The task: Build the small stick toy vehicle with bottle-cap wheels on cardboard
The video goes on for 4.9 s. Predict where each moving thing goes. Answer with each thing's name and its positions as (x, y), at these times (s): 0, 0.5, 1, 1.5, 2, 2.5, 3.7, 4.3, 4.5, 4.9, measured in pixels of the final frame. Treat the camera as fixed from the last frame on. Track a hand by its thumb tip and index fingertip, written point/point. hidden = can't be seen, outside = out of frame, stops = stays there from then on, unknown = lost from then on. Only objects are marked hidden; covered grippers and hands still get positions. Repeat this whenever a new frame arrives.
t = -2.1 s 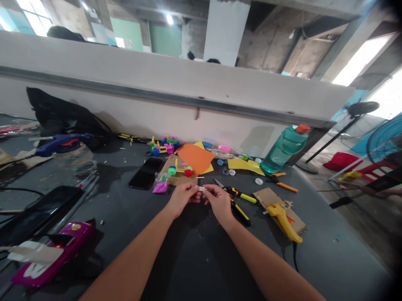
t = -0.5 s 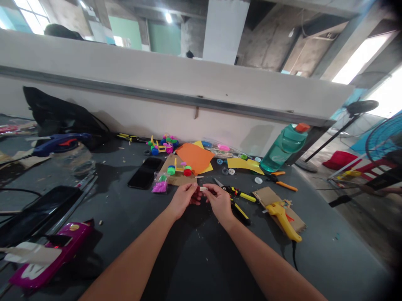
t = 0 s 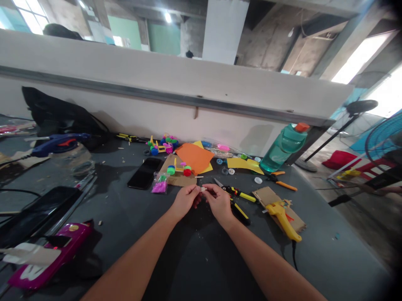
left hand: (201, 187)/(202, 196) (200, 185)/(202, 194) (202, 188)/(202, 196) (201, 187)/(200, 196) (200, 186)/(199, 194) (201, 187)/(199, 195) (195, 183)/(196, 188) (201, 189)/(200, 192) (198, 187)/(198, 192) (198, 186)/(197, 186)

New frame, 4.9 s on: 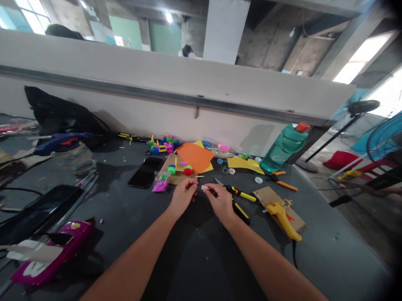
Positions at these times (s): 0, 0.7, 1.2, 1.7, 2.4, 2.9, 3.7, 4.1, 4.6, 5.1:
left hand: (199, 185)/(198, 186) (202, 187)/(201, 192) (201, 185)/(199, 191) (201, 185)/(200, 192) (201, 186)/(200, 191) (200, 185)/(199, 191) (200, 184)/(200, 192) (202, 186)/(201, 192) (202, 188)/(202, 194) (202, 190)/(203, 196)

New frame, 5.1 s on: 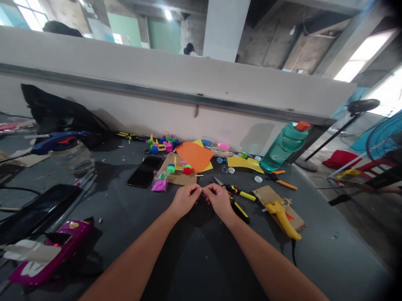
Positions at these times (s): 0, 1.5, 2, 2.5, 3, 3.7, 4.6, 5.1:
left hand: (202, 189)/(202, 196) (199, 184)/(200, 188) (200, 183)/(201, 183) (199, 181)/(201, 183) (200, 184)/(199, 183) (202, 184)/(200, 194) (202, 186)/(203, 193) (196, 182)/(197, 186)
right hand: (204, 189)/(204, 192) (204, 186)/(204, 190) (204, 187)/(203, 190) (203, 186)/(202, 189) (205, 188)/(205, 182) (204, 190)/(200, 188) (207, 188)/(203, 186) (207, 187)/(205, 186)

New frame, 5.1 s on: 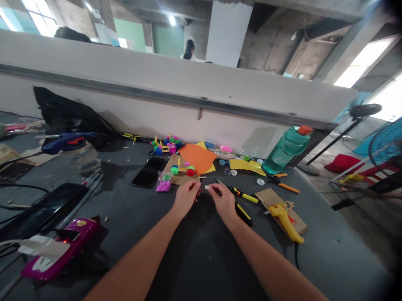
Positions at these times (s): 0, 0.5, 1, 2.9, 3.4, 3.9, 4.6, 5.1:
small white tube piece: (207, 187) (201, 181) (191, 178) hidden hidden (176, 170) (203, 184) (204, 188)
stick toy vehicle with bottle-cap wheels: (183, 171) (183, 171) (183, 171) (183, 170) (197, 180) (194, 189) (194, 184) (194, 185)
left hand: (199, 183)/(201, 187) (190, 181)/(192, 185) (191, 180)/(193, 176) (193, 186)/(193, 192) unknown
right hand: (210, 188)/(209, 187) (203, 182)/(202, 183) (195, 179)/(194, 181) (190, 174)/(190, 170) (207, 188)/(205, 179) (204, 194)/(203, 186) (211, 184)/(210, 175) (205, 191)/(206, 194)

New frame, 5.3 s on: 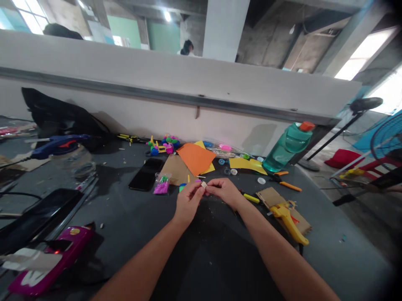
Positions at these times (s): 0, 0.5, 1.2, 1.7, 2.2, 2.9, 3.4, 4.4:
small white tube piece: (203, 185) (203, 185) (216, 197) stops
yellow hot glue gun: (286, 217) (279, 214) (273, 200) (247, 215) stops
left hand: (203, 188)/(205, 185) (208, 188)/(210, 190) (218, 201)/(218, 198) stops
right hand: (206, 188)/(206, 193) (272, 202)/(273, 201) (267, 213)/(259, 214) (242, 218)/(237, 226) (241, 218)/(237, 229) (240, 220)/(239, 234) (240, 221)/(240, 238) (241, 220)/(240, 232)

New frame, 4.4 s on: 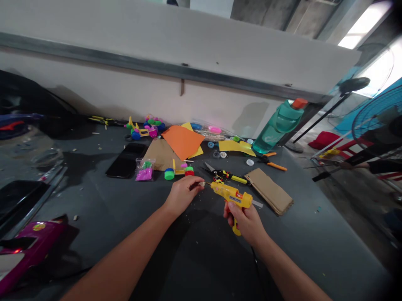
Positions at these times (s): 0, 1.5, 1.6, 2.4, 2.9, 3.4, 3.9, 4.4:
small white tube piece: (203, 184) (204, 184) (204, 184) (202, 182) (202, 182) (202, 181) (213, 177) (202, 182)
yellow hot glue gun: (234, 196) (234, 197) (234, 197) (232, 198) (258, 188) (332, 183) (276, 195) (277, 198)
left hand: (202, 187)/(204, 182) (202, 187)/(204, 182) (202, 187)/(204, 182) (201, 185)/(203, 180) (202, 186)/(202, 181) (202, 184)/(203, 180) (216, 182)/(215, 177) (205, 188)/(205, 179)
right hand: (227, 202)/(226, 213) (227, 203)/(226, 217) (227, 204)/(226, 217) (225, 205)/(224, 217) (260, 195)/(249, 201) (313, 193)/(317, 192) (268, 196)/(271, 189) (209, 181)/(202, 182)

